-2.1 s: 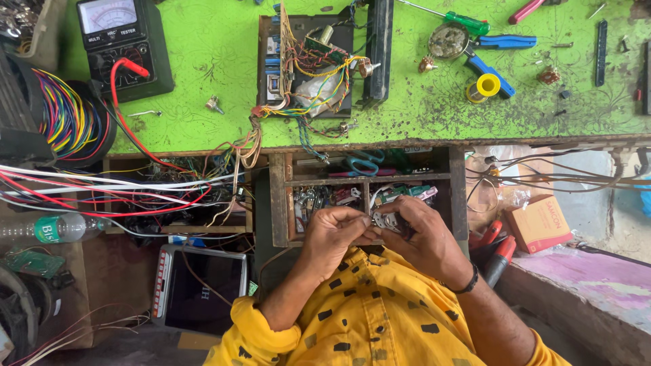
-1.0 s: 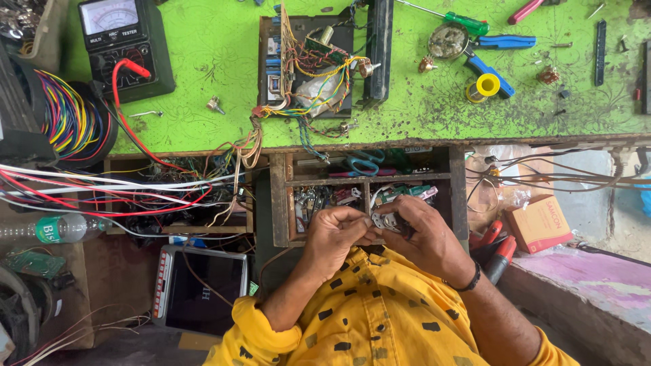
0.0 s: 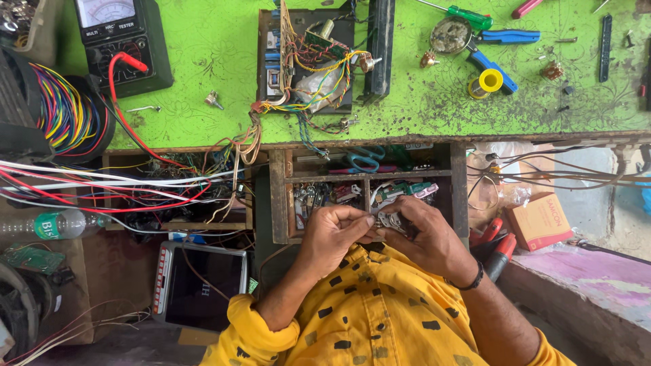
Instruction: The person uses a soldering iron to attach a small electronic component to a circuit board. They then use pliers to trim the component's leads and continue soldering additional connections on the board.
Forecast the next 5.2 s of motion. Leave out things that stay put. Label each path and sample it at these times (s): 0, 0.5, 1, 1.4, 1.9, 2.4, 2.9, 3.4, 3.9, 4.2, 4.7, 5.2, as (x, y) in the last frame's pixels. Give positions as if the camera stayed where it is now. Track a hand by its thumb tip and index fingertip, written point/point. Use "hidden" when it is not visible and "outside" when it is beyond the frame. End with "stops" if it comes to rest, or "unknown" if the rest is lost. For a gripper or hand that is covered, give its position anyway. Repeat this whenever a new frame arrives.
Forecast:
red and black wire stripper pliers: hidden hidden hidden hidden (414, 216) (407, 221) outside outside stops
small metal potentiometer: (373, 220) (372, 219) (380, 220) (376, 219) (393, 219) (385, 224) (377, 223) (373, 222) (404, 183) (438, 99) (451, 97) (451, 97)
tiny circuit board with wires: (346, 123) (346, 123) (346, 123) (346, 123) (346, 123) (346, 123) (346, 123) (346, 123) (346, 123) (346, 123) (385, 136) (400, 127)
left hand: (370, 220)/(377, 221) (368, 220)/(375, 220) (373, 220)/(381, 220) (370, 219)/(378, 218) (380, 230)/(383, 216) (381, 231)/(381, 220) (371, 221)/(370, 216) (371, 221)/(369, 213) (398, 191)/(394, 172) (360, 141)/(354, 128) (358, 134)/(358, 126) (363, 139)/(367, 131)
right hand: (381, 235)/(384, 214) (377, 235)/(382, 214) (386, 237)/(392, 214) (384, 238)/(387, 213) (391, 232)/(389, 215) (386, 237)/(387, 219) outside outside (415, 188)/(417, 180) (448, 98)/(448, 89) (372, 140)/(378, 126) outside

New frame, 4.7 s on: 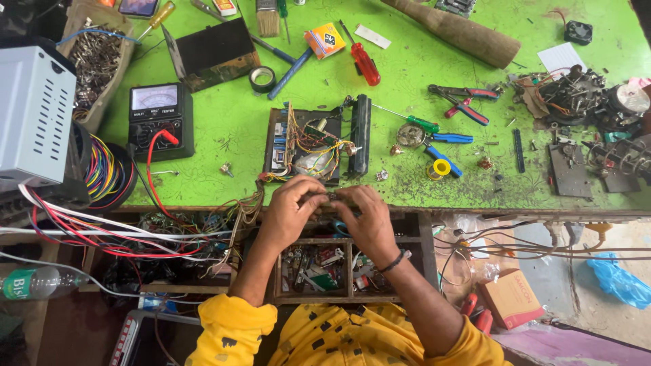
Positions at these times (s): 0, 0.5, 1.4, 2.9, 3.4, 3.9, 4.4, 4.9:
blue-handled soldering iron: hidden outside (585, 187) (418, 243) (413, 238) (414, 237) (417, 233) (422, 240)
tiny circuit board with wires: (332, 196) (346, 193) (355, 191) (351, 191) (347, 190) (348, 190) (349, 192) (357, 196)
left hand: (323, 199)/(323, 193) (328, 204)/(331, 198) (336, 200)/(335, 197) (337, 201)/(336, 201) (336, 200)/(335, 200) (337, 200)/(336, 201) (338, 200)/(337, 201) (343, 201)/(343, 202)
right hand: (334, 205)/(339, 193) outside (595, 208)/(604, 198) (435, 261)/(437, 251) (428, 254)/(431, 244) (432, 253)/(433, 243) (434, 246)/(435, 237) (442, 255)/(443, 246)

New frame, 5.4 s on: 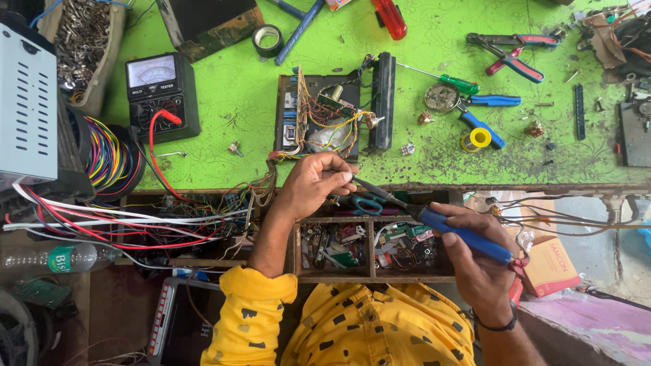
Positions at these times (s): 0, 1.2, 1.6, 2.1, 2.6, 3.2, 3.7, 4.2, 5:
blue-handled soldering iron: (431, 218) (429, 217) (428, 216) (522, 121) (478, 56) (435, 122) (403, 118) (389, 124) (391, 120)
round flux tin: (441, 99) (441, 99) (441, 99) (441, 99) (425, 90) (390, 142) (346, 152) (339, 158) (341, 155)
tiny circuit board with wires: (352, 177) (350, 177) (349, 176) (346, 169) (340, 163) (341, 162) (342, 152) (334, 152) (336, 151)
left hand: (347, 174)/(349, 175) (347, 173)/(351, 172) (346, 173)/(350, 172) (333, 169)/(338, 165) (329, 154)/(331, 150) (333, 158)/(335, 149) (338, 151)/(337, 146) (331, 152)/(329, 150) (334, 152)/(331, 152)
right hand: (447, 233)/(450, 222) (449, 232)/(449, 221) (448, 230)/(449, 218) (494, 159)/(495, 145) (420, 108)/(440, 73) (390, 157)/(403, 131) (352, 170)/(357, 142) (346, 176)/(348, 147) (350, 176)/(351, 147)

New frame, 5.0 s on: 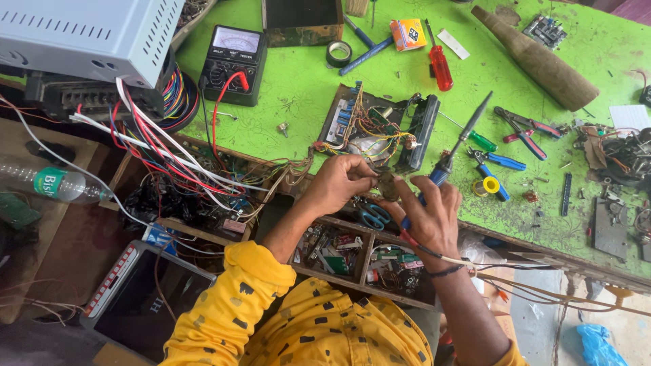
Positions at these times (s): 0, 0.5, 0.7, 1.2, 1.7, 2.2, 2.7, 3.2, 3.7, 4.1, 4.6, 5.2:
blue-handled soldering iron: (440, 171) (527, 193) (511, 189) (482, 181) (421, 183) (424, 183) (418, 182) (433, 187) (425, 180) (421, 181) (416, 177) (410, 175)
round flux tin: (389, 186) (458, 186) stops
small metal potentiometer: (428, 190) (428, 190) (428, 190) (426, 185) (366, 190) (368, 188) (368, 185) (368, 184) (368, 186) (366, 186) stops
tiny circuit board with wires: (378, 181) (374, 187) (374, 188) (373, 188) (366, 189) (368, 186) (369, 185) (368, 183) stops
left hand: (377, 182)/(373, 180) (364, 184)/(366, 183) (360, 185)/(361, 185) (361, 185)/(362, 185) (358, 181)/(356, 183) (359, 186)/(358, 187) (361, 181)/(363, 182) stops
right hand: (386, 207)/(399, 182) (451, 209)/(477, 187) (449, 199)/(458, 185) (430, 197)/(430, 190) (375, 205)/(374, 199) (377, 201)/(379, 192) (373, 202)/(372, 188) (384, 201)/(387, 192) (382, 202)/(380, 189) (379, 202)/(378, 188) (365, 195)/(369, 187) (363, 195)/(368, 187)

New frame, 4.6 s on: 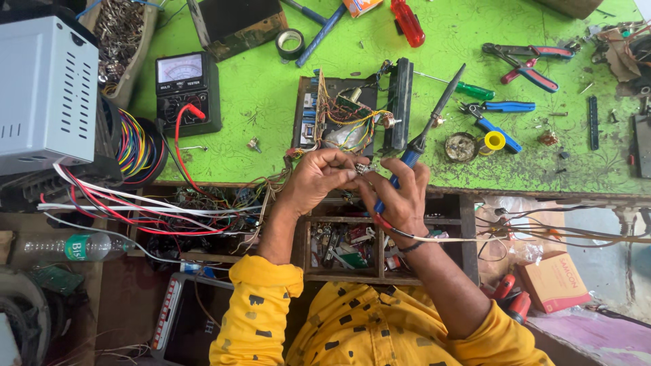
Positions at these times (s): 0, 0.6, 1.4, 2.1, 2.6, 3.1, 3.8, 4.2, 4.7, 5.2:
blue-handled soldering iron: (414, 150) (407, 150) (461, 220) (449, 212) (445, 214) (457, 213) (430, 148) (421, 142) (413, 144) (410, 145)
left hand: (351, 172)/(355, 168) (352, 171)/(355, 167) (357, 170)/(357, 168) (361, 170)/(361, 168) (358, 171)/(356, 169) (360, 170)/(358, 169) (360, 169)/(357, 168) (360, 170)/(359, 170) (360, 170)/(362, 170) (362, 172)/(367, 174)
right hand: (365, 183)/(366, 176) (364, 184)/(366, 176) (476, 245)/(495, 233) (459, 230)/(470, 213) (456, 233)/(467, 215) (470, 233)/(485, 215) (393, 190)/(392, 178) (391, 181)/(382, 171) (378, 180)/(375, 171) (375, 182)/(373, 174)

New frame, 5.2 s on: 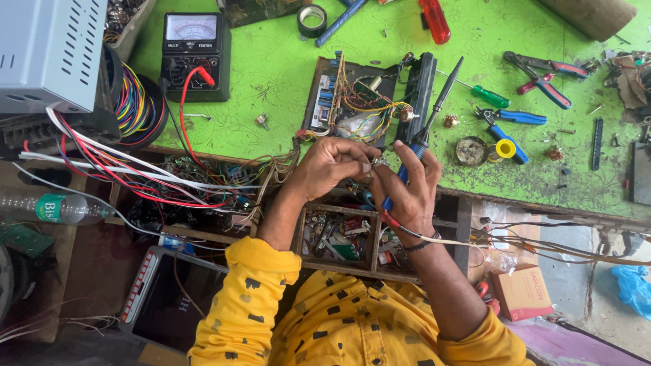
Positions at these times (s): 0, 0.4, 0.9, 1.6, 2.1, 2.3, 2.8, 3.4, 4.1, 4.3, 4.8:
blue-handled soldering iron: (418, 143) (426, 145) (420, 141) (420, 146) (419, 146) (416, 151) (417, 151) (461, 226) (438, 232) stops
left hand: (366, 165)/(371, 167) (362, 164)/(364, 166) (361, 166)/(358, 165) (360, 168)/(353, 168) (360, 170)/(351, 169) (357, 168)/(350, 168) (356, 169)/(350, 169) stops
right hand: (378, 176)/(378, 168) (379, 176)/(384, 166) (386, 182)/(379, 167) (385, 182)/(379, 167) (382, 181)/(378, 168) (378, 181)/(378, 169) (378, 187)/(376, 171) (460, 251)/(478, 238) (445, 252)/(455, 236) (446, 253)/(453, 236) (440, 251)/(452, 235)

